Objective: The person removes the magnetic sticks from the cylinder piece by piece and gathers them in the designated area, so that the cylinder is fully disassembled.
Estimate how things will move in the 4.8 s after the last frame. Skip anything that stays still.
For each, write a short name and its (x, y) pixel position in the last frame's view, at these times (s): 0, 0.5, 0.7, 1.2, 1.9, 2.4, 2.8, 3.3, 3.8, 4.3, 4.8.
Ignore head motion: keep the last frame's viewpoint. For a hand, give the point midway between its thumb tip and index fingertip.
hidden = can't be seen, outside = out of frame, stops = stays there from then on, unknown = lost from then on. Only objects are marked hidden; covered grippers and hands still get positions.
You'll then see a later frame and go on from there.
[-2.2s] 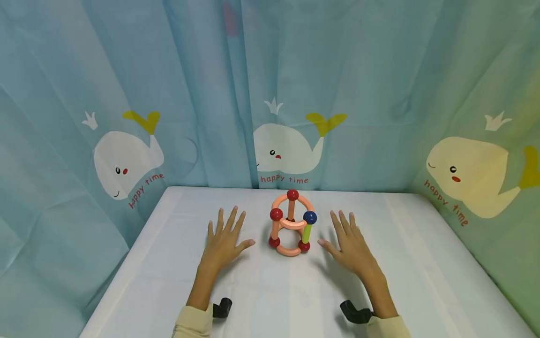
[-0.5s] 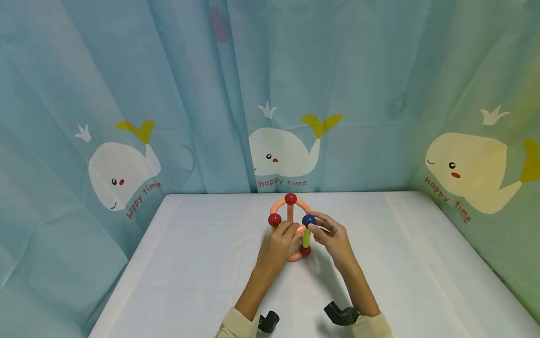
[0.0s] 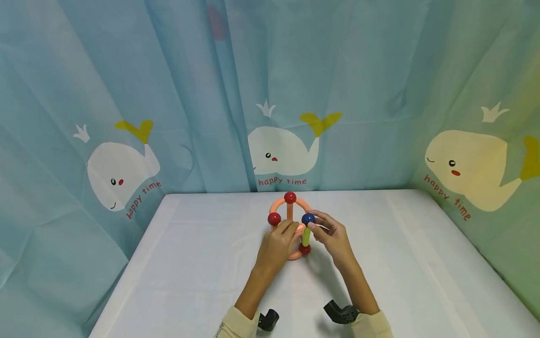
curved pink magnetic stick: (297, 229) (298, 234) (297, 234) (292, 233) (285, 232) (284, 232) (284, 233) (284, 232) (288, 233) (298, 239) (302, 240)
curved pink magnetic stick: (277, 204) (277, 204) (277, 204) (277, 204) (277, 204) (278, 204) (278, 204) (277, 204) (276, 206) (274, 216) (273, 222)
red magnetic ball: (274, 219) (274, 219) (274, 219) (274, 219) (276, 220) (278, 220) (277, 221) (277, 220) (280, 223) (288, 232) (293, 234)
straight pink magnetic stick: hidden hidden hidden hidden hidden (276, 236) (276, 236) (279, 240) (282, 244) (286, 248) (290, 251)
left hand: (311, 231) (312, 236) (311, 235) (304, 237) (293, 221) (287, 221) (290, 223) (289, 222) (291, 225) (300, 233) (304, 235)
right hand: (320, 218) (321, 218) (320, 218) (319, 219) (323, 217) (321, 241) (312, 247) (311, 247) (313, 245) (315, 240) (311, 237)

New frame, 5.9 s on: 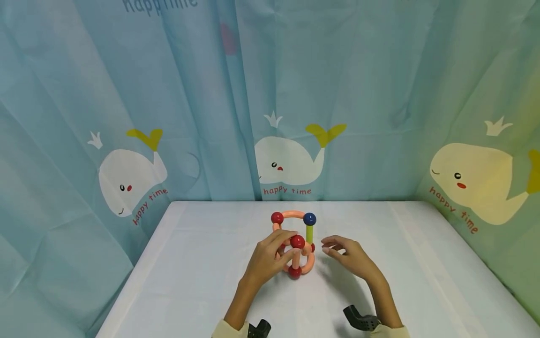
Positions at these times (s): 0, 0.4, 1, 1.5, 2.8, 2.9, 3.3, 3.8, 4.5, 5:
curved pink magnetic stick: (307, 248) (307, 248) (308, 246) (309, 247) (310, 246) (310, 246) (314, 247) (334, 252) (341, 260) (342, 259)
right hand: (332, 246) (318, 247) (313, 247) (315, 248) (315, 248) (315, 248) (319, 246) (336, 242) (348, 251) (350, 253)

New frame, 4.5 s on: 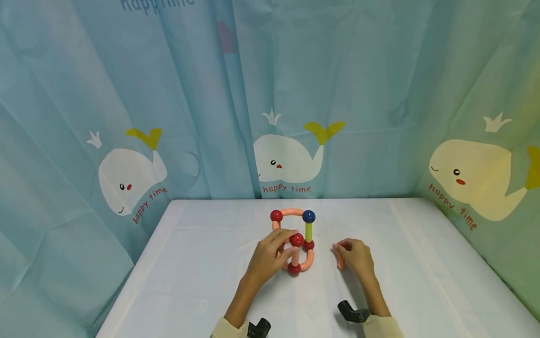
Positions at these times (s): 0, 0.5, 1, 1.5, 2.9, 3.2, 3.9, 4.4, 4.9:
curved pink magnetic stick: (277, 227) (277, 227) (277, 228) (277, 228) (281, 237) (281, 238) (284, 243) stops
left hand: (308, 242) (308, 242) (308, 242) (308, 242) (297, 239) (296, 241) (300, 246) stops
right hand: (348, 248) (349, 251) (349, 247) (348, 247) (320, 247) (319, 244) (314, 241) (318, 233) (307, 239)

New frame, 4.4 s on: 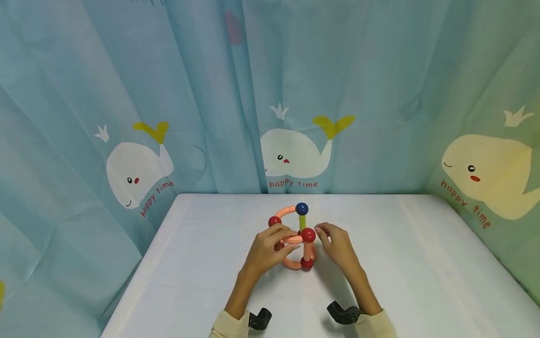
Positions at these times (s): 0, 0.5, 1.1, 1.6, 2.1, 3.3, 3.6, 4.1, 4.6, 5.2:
curved pink magnetic stick: (291, 239) (291, 240) (292, 240) (292, 239) (292, 241) (276, 242) hidden hidden hidden hidden
left hand: (308, 242) (308, 242) (308, 241) (308, 241) (307, 242) (297, 240) (286, 236) (282, 237) (282, 238) (305, 245)
right hand: (325, 230) (315, 236) (315, 236) (315, 236) (315, 235) (317, 233) (326, 225) (326, 229) (324, 243) (323, 244)

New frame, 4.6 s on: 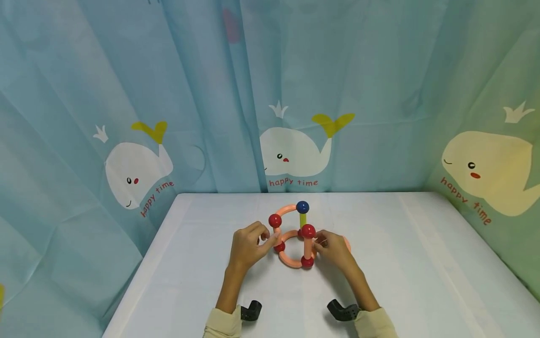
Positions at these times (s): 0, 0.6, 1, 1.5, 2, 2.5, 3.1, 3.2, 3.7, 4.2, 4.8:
red magnetic ball: (308, 231) (308, 231) (308, 231) (308, 233) (308, 233) (309, 233) (309, 231) (312, 225) (313, 225) (323, 221) (338, 206)
left hand: (282, 237) (305, 244) (317, 252) stops
right hand: (325, 242) (323, 243) (327, 229) (315, 233) (315, 236) (315, 236) (316, 232) (318, 229) (319, 228) (331, 220) (347, 205)

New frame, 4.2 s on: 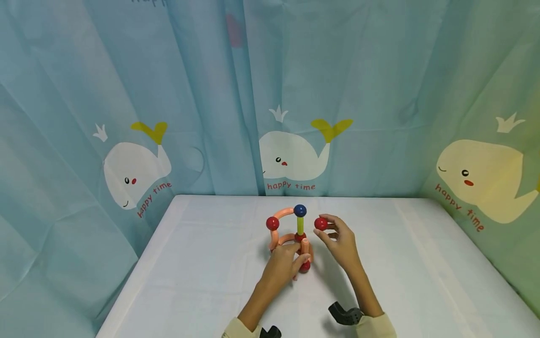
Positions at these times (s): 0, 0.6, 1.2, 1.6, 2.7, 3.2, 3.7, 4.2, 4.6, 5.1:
red magnetic ball: (321, 223) (335, 210) (336, 202) stops
left hand: (318, 252) (317, 255) (317, 253) (317, 253) (317, 253) (317, 255) (318, 255) (318, 257) (316, 262) (315, 267)
right hand: (328, 224) (343, 209) (346, 202) (347, 202) (347, 204) (354, 194) (347, 201) (317, 241) (312, 247) (316, 253)

